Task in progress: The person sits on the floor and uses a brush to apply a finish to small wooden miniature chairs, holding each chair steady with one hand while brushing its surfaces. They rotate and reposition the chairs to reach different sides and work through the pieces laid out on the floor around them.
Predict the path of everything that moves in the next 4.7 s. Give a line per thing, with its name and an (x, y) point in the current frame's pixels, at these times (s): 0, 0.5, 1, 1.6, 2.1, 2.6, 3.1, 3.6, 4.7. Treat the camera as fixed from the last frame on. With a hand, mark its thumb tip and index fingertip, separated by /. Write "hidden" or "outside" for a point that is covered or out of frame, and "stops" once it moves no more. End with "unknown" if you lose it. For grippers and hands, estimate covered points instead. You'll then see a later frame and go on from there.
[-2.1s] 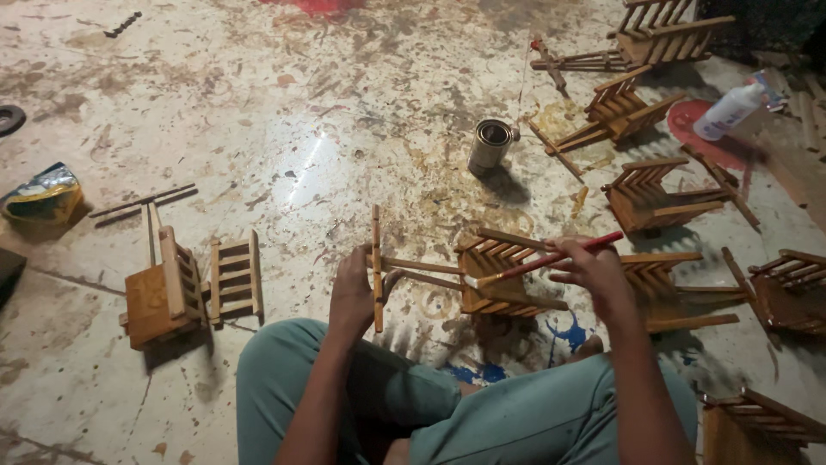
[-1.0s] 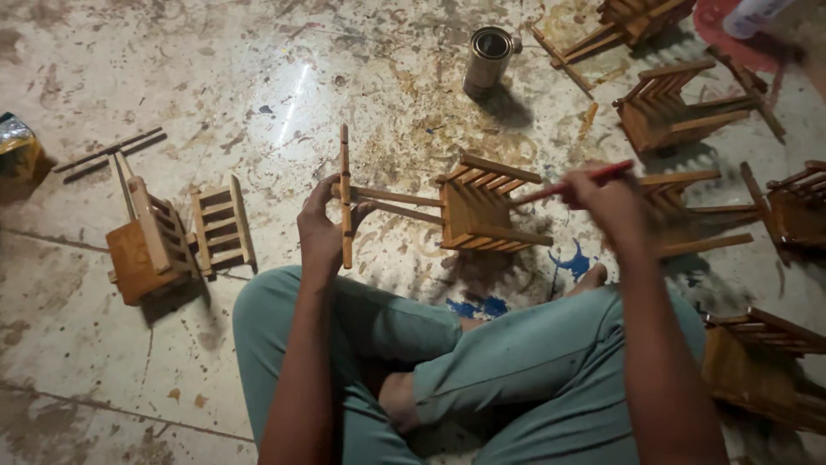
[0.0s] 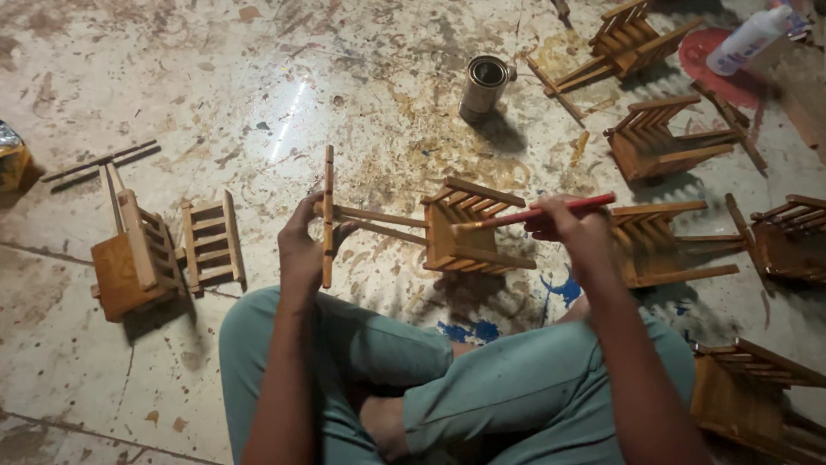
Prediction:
red-handled paintbrush: (534, 214) (545, 219) (530, 215) (569, 214) (521, 221) (529, 229) (528, 221) (521, 228) (504, 235)
right hand: (545, 202)/(535, 206) (557, 202)/(552, 223) (542, 200)/(533, 209) (574, 198)/(573, 217) (528, 206)/(519, 217) (530, 216)/(535, 220) (542, 201)/(532, 210) (518, 214)/(521, 222) (499, 228)/(501, 232)

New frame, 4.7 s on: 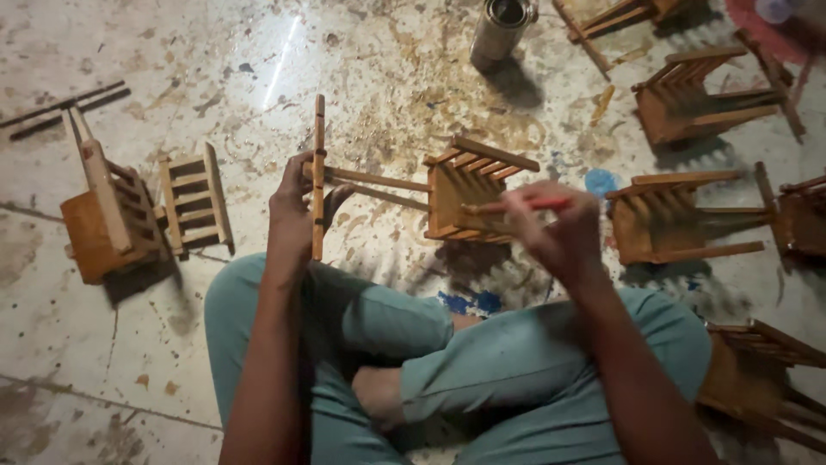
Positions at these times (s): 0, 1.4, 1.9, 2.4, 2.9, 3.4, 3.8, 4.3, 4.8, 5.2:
varnished miniature wooden cart: (449, 200) (451, 200) (451, 203) (450, 199) (451, 191) (458, 198) (459, 190) (460, 196) stops
red-handled paintbrush: (516, 205) (596, 176) (539, 182) (580, 177) (538, 180) (581, 172) (548, 181) (543, 190) (525, 205) (425, 261)
left hand: (352, 189)/(318, 155) (348, 188)/(317, 153) (357, 189)/(324, 154) (351, 186)/(319, 153) (354, 186)/(320, 152) (366, 188)/(333, 156) (364, 187)/(331, 155) (366, 188)/(333, 156) (375, 180)/(340, 152) (379, 182)/(344, 154)
right hand: (512, 197)/(513, 201) (597, 156)/(588, 178) (562, 164)/(544, 172) (586, 155)/(585, 173) (557, 161)/(545, 171) (583, 151)/(584, 165) (565, 164)/(552, 175) (547, 174)/(543, 183) (514, 203)/(525, 209) (411, 267)/(411, 250)

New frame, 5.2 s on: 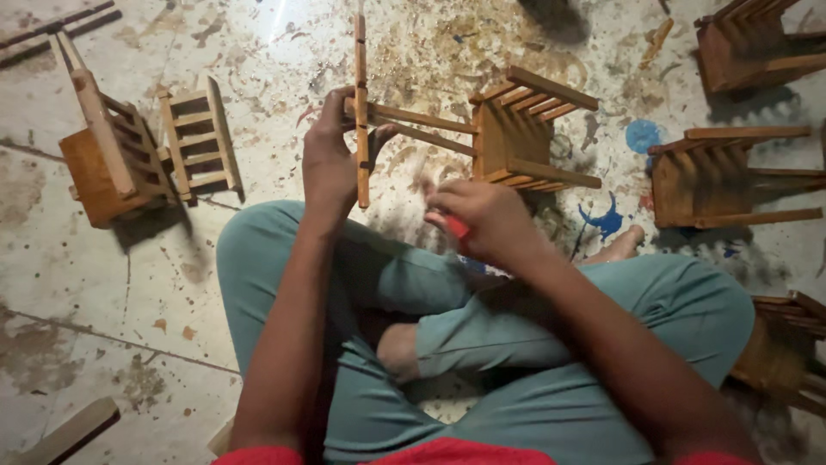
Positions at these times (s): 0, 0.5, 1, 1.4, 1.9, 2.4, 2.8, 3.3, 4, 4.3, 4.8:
varnished miniature wooden cart: (496, 142) (499, 139) (495, 136) (495, 134) (506, 131) (505, 132) (502, 132) (490, 136) (475, 136) (469, 139) (468, 137)
red-handled paintbrush: (447, 217) (610, 131) (485, 214) (441, 204) (426, 209) (458, 196) (502, 181) (633, 118) (580, 128) (641, 118) (640, 119)
left hand: (400, 127)/(361, 93) (402, 131)/(363, 97) (397, 111)/(357, 75) (402, 113)/(362, 75) (413, 110)/(374, 69) (412, 119)/(376, 80) (406, 119)/(370, 81) (387, 126)/(347, 94) (370, 141)/(326, 114) (369, 138)/(322, 112) (362, 142)/(317, 118)
right hand: (432, 223)/(432, 204) (658, 111)/(667, 104) (494, 225)/(492, 208) (436, 220)/(429, 194) (410, 207)/(406, 191) (448, 209)/(442, 192) (497, 166)/(490, 171) (659, 93)/(665, 102) (618, 100)/(609, 105) (668, 100)/(674, 107) (670, 100)/(680, 104)

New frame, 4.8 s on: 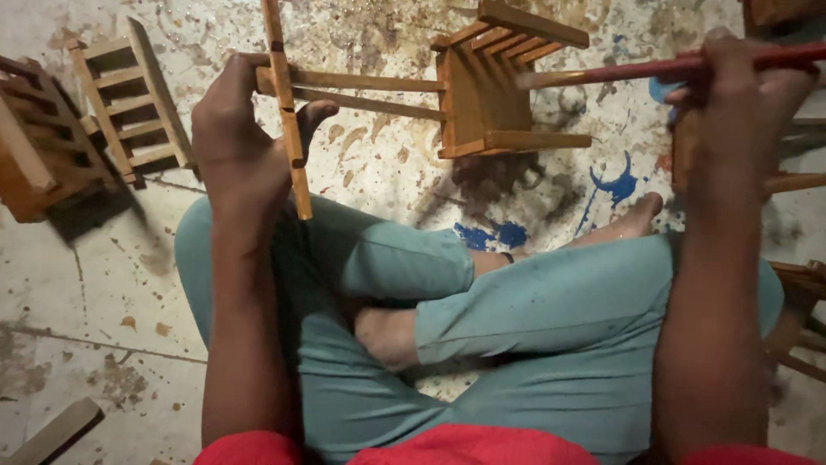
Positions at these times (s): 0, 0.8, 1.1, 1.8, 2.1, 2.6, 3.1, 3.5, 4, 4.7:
red-handled paintbrush: (674, 67) (621, 108) (616, 116) (622, 89) (669, 68) (636, 57) (631, 63) (635, 64) (606, 98) (606, 94)
left hand: (337, 110)/(276, 81) (342, 105)/(281, 75) (347, 101)/(286, 60) (338, 101)/(277, 68) (336, 99)/(277, 61) (336, 98)/(278, 52) (333, 97)/(276, 57) (329, 96)/(272, 52) (324, 86)/(272, 43) (318, 82)/(265, 41)
right hand: (717, 43)/(726, 47) (655, 72)/(651, 86) (651, 79)/(649, 101) (684, 71)/(676, 76) (716, 43)/(714, 42) (681, 40)/(701, 31) (678, 38)/(676, 40) (637, 68)/(653, 21) (579, 112)/(565, 81) (616, 111)/(588, 85)

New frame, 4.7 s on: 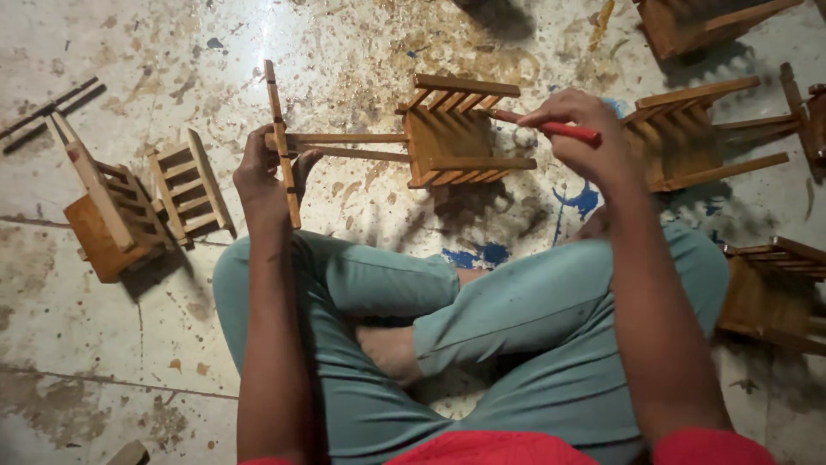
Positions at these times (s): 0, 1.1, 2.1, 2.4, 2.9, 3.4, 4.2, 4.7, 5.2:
red-handled paintbrush: (539, 125) (497, 103) (492, 129) (484, 146) (484, 139) (508, 130) (527, 128) (530, 116) (536, 127)
right hand: (551, 136)/(524, 121) (495, 107)/(493, 96) (484, 131)/(485, 120) (489, 160)/(470, 151) (481, 144)/(475, 135) (500, 141)/(496, 132) (516, 129)/(522, 123) (519, 123)/(516, 109) (518, 139)/(520, 122)

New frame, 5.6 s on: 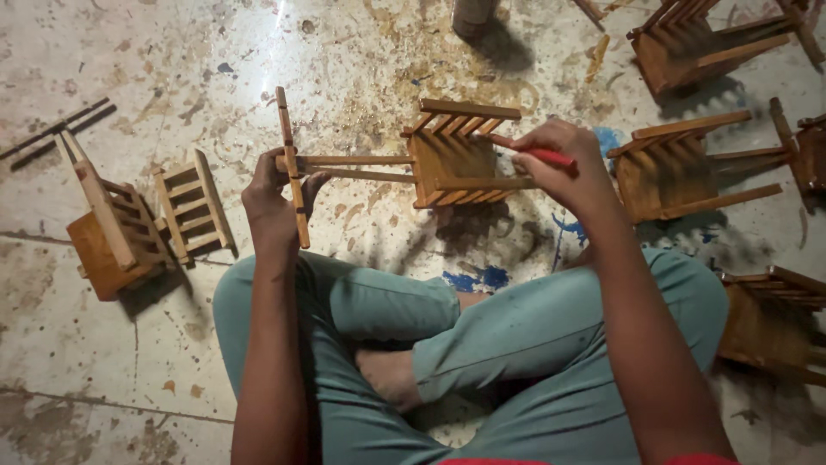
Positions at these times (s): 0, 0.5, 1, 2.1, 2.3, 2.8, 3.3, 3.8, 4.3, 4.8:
red-handled paintbrush: (523, 147) (556, 136) (537, 166) (601, 144) (567, 150) (511, 149) (519, 144) (587, 137) (496, 135) (532, 128)
right hand: (516, 153)/(520, 140) (547, 139)/(548, 132) (529, 171)/(524, 168) (591, 135)/(593, 137) (554, 151)/(554, 153) (509, 139)/(505, 144) (532, 134)/(530, 139) (588, 126)/(589, 125) (508, 130)/(503, 134) (532, 118)/(533, 124)

